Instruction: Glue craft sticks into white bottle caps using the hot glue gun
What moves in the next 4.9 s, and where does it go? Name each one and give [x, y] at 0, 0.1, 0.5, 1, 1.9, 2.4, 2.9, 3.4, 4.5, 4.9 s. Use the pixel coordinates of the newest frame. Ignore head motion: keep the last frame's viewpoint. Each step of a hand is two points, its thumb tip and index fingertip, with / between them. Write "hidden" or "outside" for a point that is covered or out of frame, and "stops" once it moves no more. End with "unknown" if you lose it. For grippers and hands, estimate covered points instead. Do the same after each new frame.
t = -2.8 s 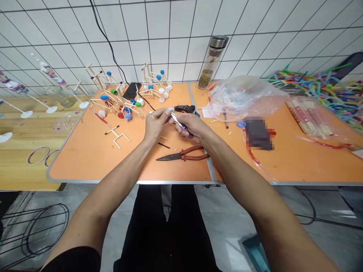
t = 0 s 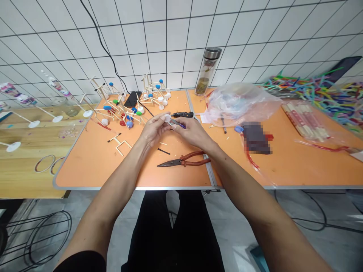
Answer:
small purple-handled snips: [178, 123] [178, 123] [172, 119] [174, 121] [182, 131] [174, 122] [175, 125] [181, 131] [175, 128] [174, 127]
left hand: [168, 115]/[168, 114] [167, 114]/[167, 113] [165, 114]/[164, 113] [170, 115]/[167, 116] [172, 114]/[172, 120] [172, 117]/[170, 117] [174, 118]/[171, 121] [176, 116]/[173, 120] [177, 120]/[174, 123] [176, 118]/[172, 125]
right hand: [171, 125]/[169, 127] [172, 125]/[169, 125] [173, 118]/[175, 119] [176, 123]/[174, 121] [171, 123]/[172, 127] [174, 125]/[173, 126] [174, 126]/[173, 128] [171, 126]/[173, 132] [171, 127]/[174, 133] [173, 128]/[174, 130]

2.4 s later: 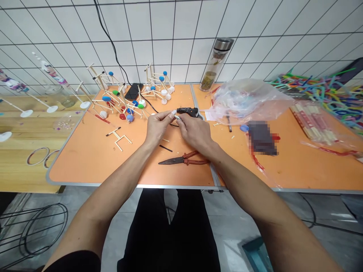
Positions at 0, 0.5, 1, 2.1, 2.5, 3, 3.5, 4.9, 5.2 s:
small purple-handled snips: [178, 118] [179, 121] [185, 127] [179, 124] [177, 123] [189, 128] hidden [181, 124] [181, 125]
left hand: [177, 112]/[174, 112] [179, 114]/[175, 116] [181, 111]/[177, 115] [182, 116]/[178, 118] [181, 114]/[175, 120] [181, 114]/[178, 116] [183, 117]/[178, 117] [181, 116]/[175, 118] [182, 118]/[176, 119]
right hand: [178, 120]/[176, 122] [178, 122]/[175, 124] [175, 121]/[176, 128] [175, 123]/[177, 130] [177, 124]/[177, 126] stops

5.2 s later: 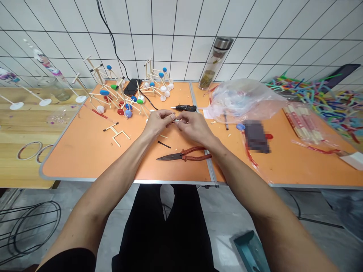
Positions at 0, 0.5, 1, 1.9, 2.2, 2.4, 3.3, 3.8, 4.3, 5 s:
white bottle cap: [174, 116] [171, 113] [173, 112] [176, 112] [173, 113] [173, 113] [169, 107] [171, 109] [173, 110] [174, 109]
small purple-handled snips: [180, 122] [174, 119] [178, 121] [187, 125] [177, 120] [176, 119] [178, 110] [178, 113] [176, 114] [185, 122]
left hand: [181, 114]/[175, 116] [179, 111]/[173, 115] [178, 112]/[174, 110] [181, 113]/[177, 111] [180, 110]/[174, 113] [180, 110]/[174, 115] [170, 102]/[169, 103] [174, 105]/[172, 103] [177, 111]/[175, 106] [179, 112]/[176, 108]
right hand: [176, 121]/[176, 123] [177, 122]/[175, 123] [176, 119]/[175, 122] [175, 118]/[176, 124] [175, 119]/[175, 125] [177, 120]/[176, 125] [177, 113]/[175, 110] [177, 114]/[176, 111] [178, 114]/[175, 115] [176, 115]/[175, 121]

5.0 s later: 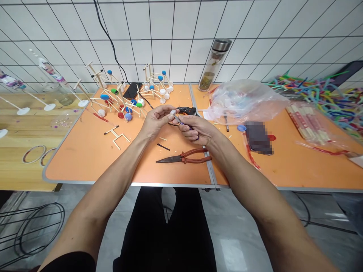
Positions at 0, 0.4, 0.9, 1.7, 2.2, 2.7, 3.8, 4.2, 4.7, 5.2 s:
small purple-handled snips: [184, 125] [175, 120] [179, 113] [178, 115] [177, 117] [177, 119] [180, 115] [178, 115] [178, 118] [176, 119]
left hand: [177, 115]/[175, 111] [178, 112]/[171, 116] [168, 106]/[166, 107] [172, 112]/[171, 107] [177, 114]/[175, 109] [179, 116]/[176, 112] [171, 110]/[170, 104] [173, 111]/[172, 105] [177, 114]/[174, 108] [178, 114]/[174, 113]
right hand: [175, 118]/[174, 123] [177, 120]/[176, 122] [178, 116]/[178, 112] [178, 117]/[178, 116] [179, 118]/[176, 118] [175, 114]/[176, 125] [177, 117]/[176, 113] [179, 116]/[176, 113] [177, 117]/[174, 119] [177, 119]/[176, 121]

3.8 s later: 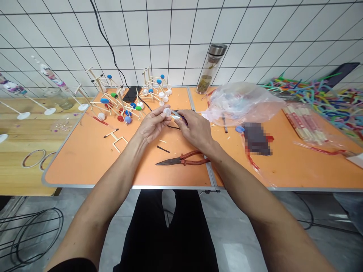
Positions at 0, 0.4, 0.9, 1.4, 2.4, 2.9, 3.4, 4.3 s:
small purple-handled snips: [179, 118] [177, 118] [177, 120] [175, 122] [175, 123] [175, 123] [174, 121] [186, 115]
left hand: [170, 113]/[168, 107] [171, 114]/[170, 108] [175, 117]/[173, 111] [177, 117]/[173, 116] [178, 119]/[175, 115] [178, 118]/[174, 115] [176, 111]/[170, 124] [167, 114]/[169, 112]
right hand: [176, 120]/[175, 116] [178, 118]/[175, 116] [176, 120]/[173, 122] [176, 122]/[175, 124] unknown

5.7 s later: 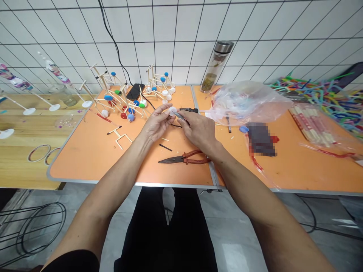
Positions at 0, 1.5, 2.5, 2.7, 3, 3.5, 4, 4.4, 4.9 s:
white bottle cap: [172, 111] [174, 114] [174, 117] [175, 116] [173, 115] [174, 116] stops
small purple-handled snips: [182, 117] [182, 121] [178, 122] [184, 127] [180, 122] [179, 121] [186, 128] [179, 126] [185, 129]
left hand: [173, 109]/[171, 105] [180, 114]/[176, 110] [179, 116]/[175, 116] [179, 116]/[176, 113] [176, 115]/[174, 112] [178, 116]/[175, 113] [179, 116]/[176, 115] stops
right hand: [180, 119]/[175, 112] [177, 118]/[179, 123] [179, 123]/[179, 128] [176, 121]/[180, 127] [175, 123]/[177, 122] [175, 119]/[177, 125] [176, 120]/[177, 125] [176, 125]/[174, 127] [172, 119]/[177, 126]

